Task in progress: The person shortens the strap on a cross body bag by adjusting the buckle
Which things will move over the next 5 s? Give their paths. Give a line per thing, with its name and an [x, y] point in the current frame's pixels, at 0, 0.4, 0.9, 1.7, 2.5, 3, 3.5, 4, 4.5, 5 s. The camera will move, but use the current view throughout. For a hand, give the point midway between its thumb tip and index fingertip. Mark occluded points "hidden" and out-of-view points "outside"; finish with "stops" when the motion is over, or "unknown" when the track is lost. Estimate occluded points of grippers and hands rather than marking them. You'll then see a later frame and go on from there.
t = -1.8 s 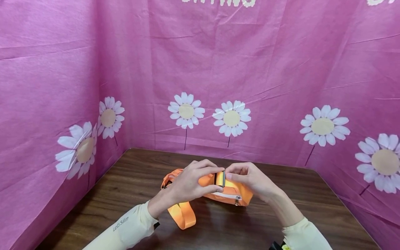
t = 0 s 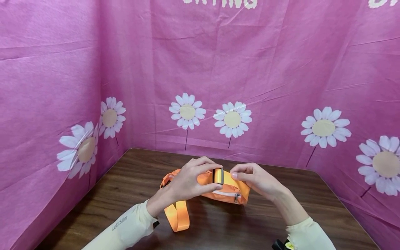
orange cross body bag: [212, 194] [212, 195] [212, 196] [210, 195] [209, 194] [209, 193] [208, 193] [208, 193] [204, 187] [208, 190]
left hand: [226, 181] [226, 181] [228, 182] [229, 180] [228, 179] [228, 177] [228, 179] [229, 181] [223, 170] [227, 181]

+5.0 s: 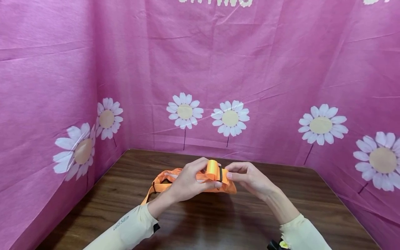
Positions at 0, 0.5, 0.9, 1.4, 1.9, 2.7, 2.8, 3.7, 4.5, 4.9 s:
orange cross body bag: [205, 190] [205, 191] [202, 185] [202, 188] [203, 180] [205, 181] [206, 180] [226, 183] [237, 188] [234, 190]
left hand: [224, 180] [225, 179] [219, 169] [221, 175] [225, 181] [224, 185] [223, 182] [213, 173] [226, 171] [207, 161]
right hand: [229, 178] [229, 175] [228, 177] [227, 176] [226, 178] [227, 180] [229, 177] [258, 159] [254, 163] [263, 159]

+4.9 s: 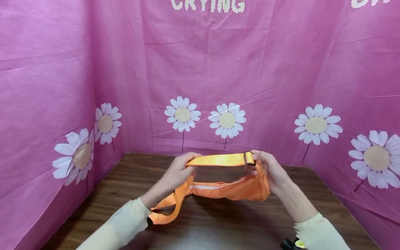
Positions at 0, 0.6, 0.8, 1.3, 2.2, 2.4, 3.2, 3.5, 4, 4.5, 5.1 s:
orange cross body bag: [230, 190] [243, 187] [241, 189] [258, 191] [236, 195] [240, 192] [233, 170] [236, 170] [237, 178] stops
left hand: [203, 163] [171, 148] [166, 135] [186, 154] [218, 164] [215, 148] [178, 146] [184, 152] [184, 157] [192, 147] [189, 155]
right hand: [257, 160] [284, 164] [279, 178] [312, 148] [255, 134] [268, 125] [280, 149] [280, 162] [288, 150] [287, 145] [290, 146]

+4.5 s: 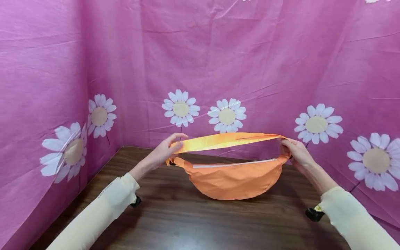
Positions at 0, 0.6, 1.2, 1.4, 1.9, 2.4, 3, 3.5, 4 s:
orange cross body bag: [234, 179] [235, 180] [231, 155] [227, 157] [227, 162] [228, 164] [231, 165] [237, 168] hidden
left hand: [191, 145] [188, 154] [180, 143] [181, 161] [182, 170] [177, 165] [170, 163] [183, 195] unknown
right hand: [289, 145] [292, 146] [283, 152] [280, 167] [270, 186] [266, 183] [268, 183] [270, 187] unknown

